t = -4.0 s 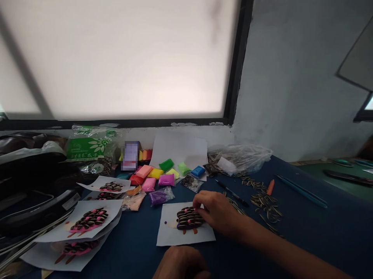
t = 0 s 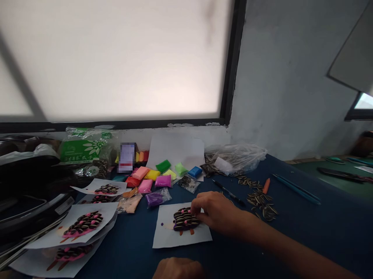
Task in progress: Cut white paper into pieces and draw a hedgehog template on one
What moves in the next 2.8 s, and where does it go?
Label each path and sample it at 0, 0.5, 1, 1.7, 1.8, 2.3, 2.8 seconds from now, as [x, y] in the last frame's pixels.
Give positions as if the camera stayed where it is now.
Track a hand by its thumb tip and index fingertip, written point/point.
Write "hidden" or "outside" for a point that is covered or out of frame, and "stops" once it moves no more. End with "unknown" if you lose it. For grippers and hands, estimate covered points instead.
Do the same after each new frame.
right hand: [197, 216]/[193, 218] [196, 212]/[193, 215] [204, 201]/[205, 208] [204, 203]/[203, 207] [204, 204]/[203, 207] [202, 205]/[199, 211] [202, 202]/[198, 212]

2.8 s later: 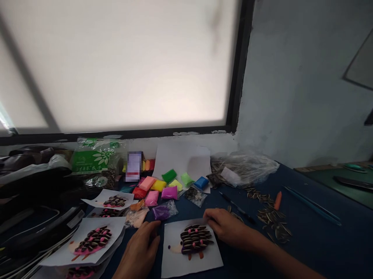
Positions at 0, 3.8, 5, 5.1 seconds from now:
paper card with purple clay and seed hedgehog: [191, 246] outside stops
left hand: [154, 235]/[160, 223] [198, 267]/[207, 243] [178, 224]/[174, 216] [176, 224]/[172, 219]
right hand: [209, 219]/[205, 229] [194, 223]/[191, 229] [192, 219]/[195, 229] [193, 212]/[195, 223]

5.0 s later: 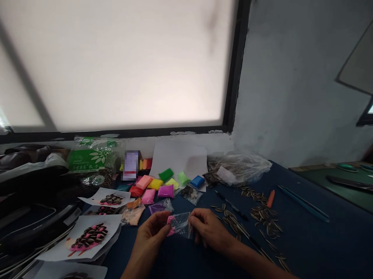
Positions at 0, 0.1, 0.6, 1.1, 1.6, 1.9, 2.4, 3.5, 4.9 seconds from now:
small clear bag of pink clay: [179, 225] [180, 218] [161, 206] [158, 205] stops
stack of white paper: [180, 160] [180, 160] [180, 160] [180, 160] [180, 160] [180, 160] [179, 160] [175, 160] [177, 169]
left hand: [174, 220]/[170, 214] [171, 221]/[168, 216] [182, 224]/[187, 209] [192, 207]/[189, 192] [192, 207]/[189, 191] [193, 206]/[190, 191] [194, 206]/[190, 191] [196, 205]/[190, 190] [168, 181]/[178, 181]
right hand: [188, 216]/[190, 226] [188, 209]/[190, 220] [175, 196]/[174, 191] [188, 172]/[189, 168] [194, 169]/[197, 165] [194, 166]/[196, 161] [197, 164]/[200, 160] [195, 149]/[196, 145] [202, 158]/[203, 156]

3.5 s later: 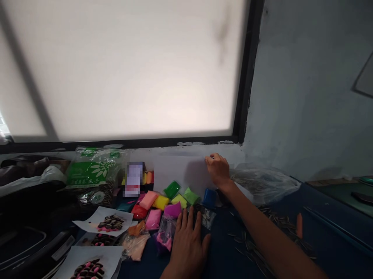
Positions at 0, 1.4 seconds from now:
stack of white paper: [184, 175] [186, 187]
left hand: [209, 233]/[200, 211] [177, 203]/[188, 201]
right hand: [204, 162]/[205, 158] [213, 172]/[213, 171]

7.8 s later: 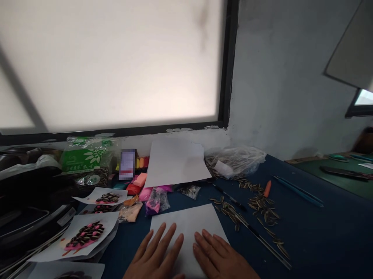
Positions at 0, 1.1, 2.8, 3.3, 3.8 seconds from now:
single white paper sheet: [188, 240] [194, 243] [182, 253] [181, 245] [184, 258]
left hand: [178, 271]/[185, 237] [187, 274]/[191, 238] unknown
right hand: [200, 278]/[188, 246] [202, 210]/[200, 211] [210, 203]/[212, 221] [213, 198]/[213, 212] [206, 212]/[219, 227]

